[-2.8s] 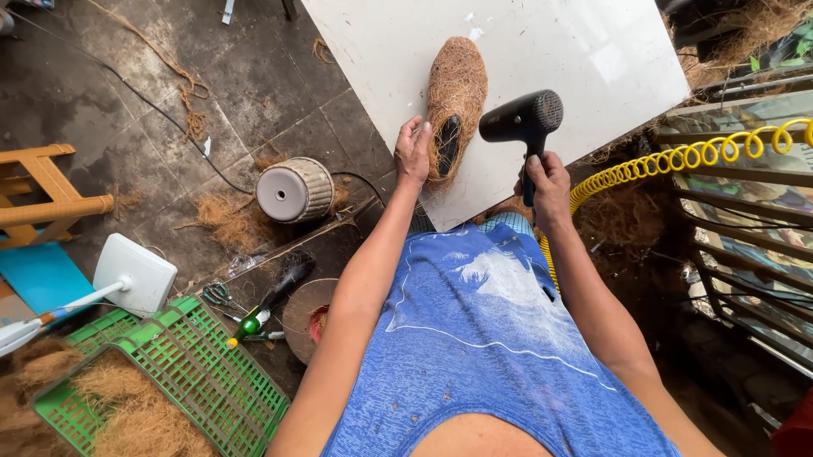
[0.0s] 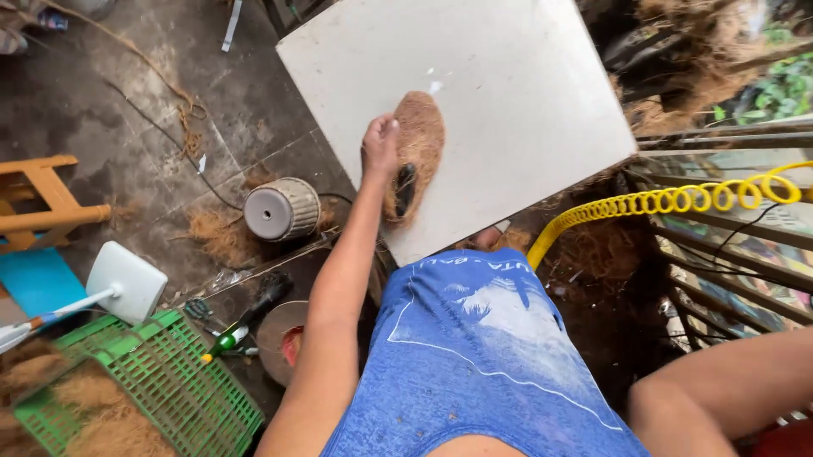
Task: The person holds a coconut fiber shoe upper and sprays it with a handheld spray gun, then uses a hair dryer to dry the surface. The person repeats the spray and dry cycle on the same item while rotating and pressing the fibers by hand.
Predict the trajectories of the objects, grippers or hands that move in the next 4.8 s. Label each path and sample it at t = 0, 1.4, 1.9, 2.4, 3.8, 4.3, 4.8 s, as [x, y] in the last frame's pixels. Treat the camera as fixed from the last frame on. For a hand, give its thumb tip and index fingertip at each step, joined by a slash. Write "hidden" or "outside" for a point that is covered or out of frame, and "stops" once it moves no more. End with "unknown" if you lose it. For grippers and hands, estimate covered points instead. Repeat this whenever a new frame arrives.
coconut fiber shoe upper on a black last: [414, 155] [436, 186] [453, 225] [406, 293] [409, 317] [418, 301] [416, 287]
left hand: [393, 121]/[390, 115] [396, 172]/[416, 156] [398, 216]/[417, 190] [385, 247]/[420, 241] [396, 257]/[427, 216] [393, 232]/[420, 218] [379, 232]/[409, 221]

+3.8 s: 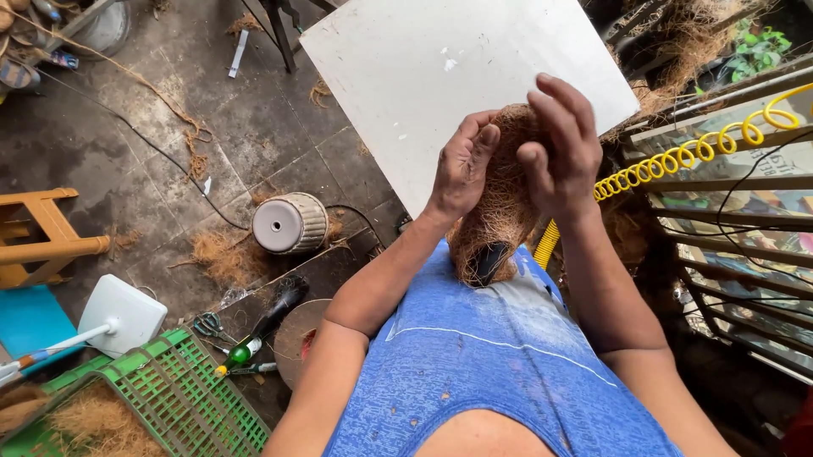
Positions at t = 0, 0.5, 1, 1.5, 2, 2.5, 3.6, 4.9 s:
coconut fiber shoe upper on a black last: [500, 197] [503, 189] [497, 181] [494, 176] [491, 185] [494, 180] [495, 182] [514, 91]
left hand: [488, 131]/[502, 111] [476, 119]/[496, 114] [461, 121]/[482, 122] [466, 125]/[473, 150] [453, 142]/[461, 126] [459, 133]/[475, 121] [448, 143]/[508, 146] [462, 118]/[500, 115]
right hand: [528, 149]/[527, 94] [533, 146]/[556, 94] [522, 123]/[522, 98] [516, 143]/[533, 88] [507, 145]/[511, 136] [512, 143]/[517, 139] [498, 134]/[496, 113] [580, 55]/[544, 52]

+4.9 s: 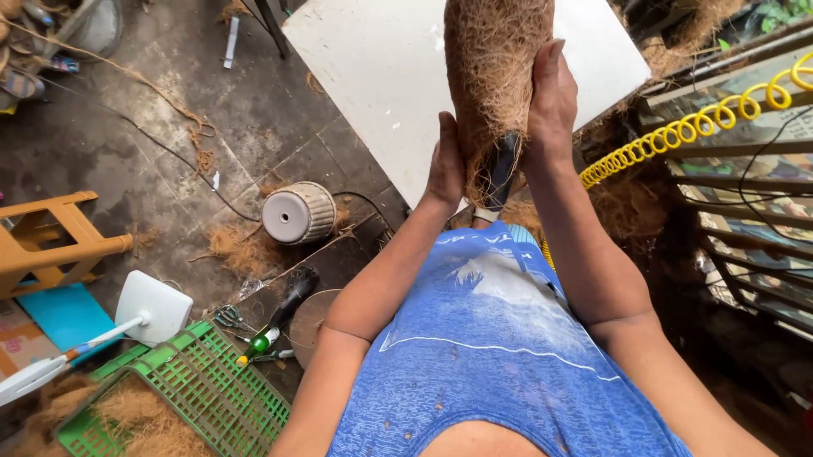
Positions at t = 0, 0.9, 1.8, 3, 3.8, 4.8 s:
coconut fiber shoe upper on a black last: [495, 83] [474, 81] [435, 61] [409, 29] [416, 45] [474, 179]
left hand: [442, 115]/[487, 105] [469, 117]/[490, 129] [456, 104]/[480, 104] [471, 71]/[476, 24] [475, 73]/[476, 23] [443, 171]/[473, 158]
right hand: [557, 45]/[525, 37] [573, 36]/[507, 16] [531, 70]/[490, 51] [498, 98]/[532, 11] [479, 96]/outside [494, 201]/[503, 134]

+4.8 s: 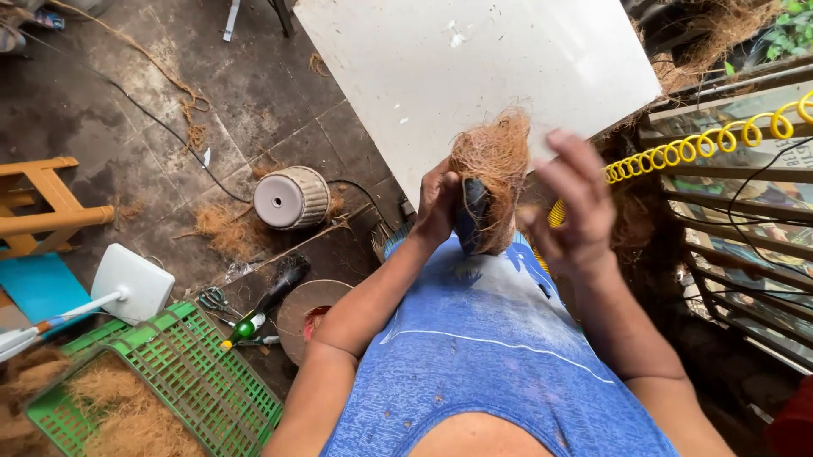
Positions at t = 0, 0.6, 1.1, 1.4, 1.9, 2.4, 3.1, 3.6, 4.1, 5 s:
coconut fiber shoe upper on a black last: [488, 184] [490, 180] [484, 199] [487, 201] [487, 204] [491, 203] [499, 202] [501, 206] [504, 180] [541, 127]
left hand: [457, 174]/[487, 163] [467, 152]/[489, 165] [481, 146]/[476, 115] [485, 138]/[498, 126] [472, 136]/[472, 121] [478, 137]/[476, 128] [490, 145]/[524, 172] [495, 154]/[514, 174] [478, 151]/[502, 168] [475, 143]/[475, 145]
right hand: [512, 212]/[528, 145] [534, 126]/[494, 121] [515, 122]/[499, 135] [524, 134]/[502, 134] [534, 142]/[507, 131] [536, 137]/[513, 138] [539, 139]/[524, 144] [539, 128]/[501, 142] [554, 85]/[518, 114] [624, 41]/[580, 46]

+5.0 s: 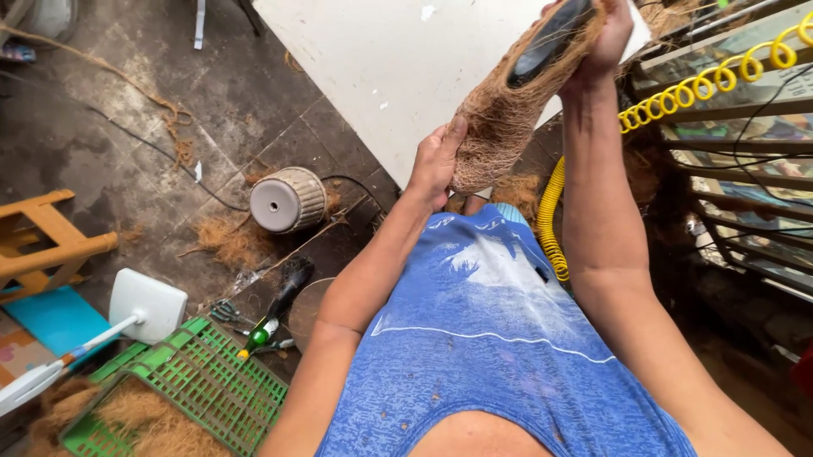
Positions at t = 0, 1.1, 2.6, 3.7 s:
coconut fiber shoe upper on a black last: [521, 91] [487, 99] [480, 85] outside
left hand: [455, 118]/[456, 120] [468, 122]/[479, 110] [482, 135]/[440, 70] [571, 81]/[572, 44]
right hand: outside [535, 71]/[520, 51] [557, 57]/[535, 26] outside

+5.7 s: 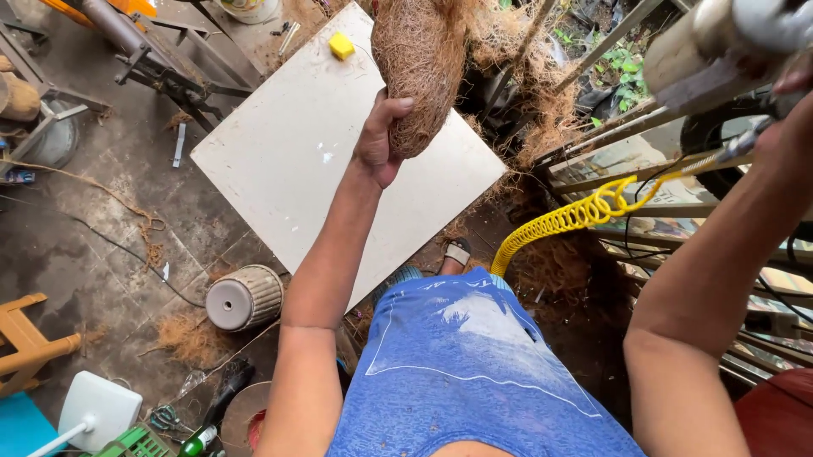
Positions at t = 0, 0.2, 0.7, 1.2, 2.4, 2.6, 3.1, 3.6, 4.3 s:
coconut fiber shoe upper on a black last: [419, 63] [430, 56] [468, 52] [481, 59] [492, 92] [490, 93] [480, 91] [479, 85] [473, 97]
metal spray gun with canister: hidden [689, 108] [574, 182] [578, 179] [598, 144] [601, 145] [581, 160] [562, 184] [568, 192]
left hand: [411, 102]/[412, 78] [417, 84]/[428, 71] [425, 61]/[465, 54] [441, 63]/[478, 61] [451, 101]/[468, 109] [447, 108]/[462, 112] [443, 98]/[474, 103] [446, 89]/[484, 92] [428, 111]/[479, 101]

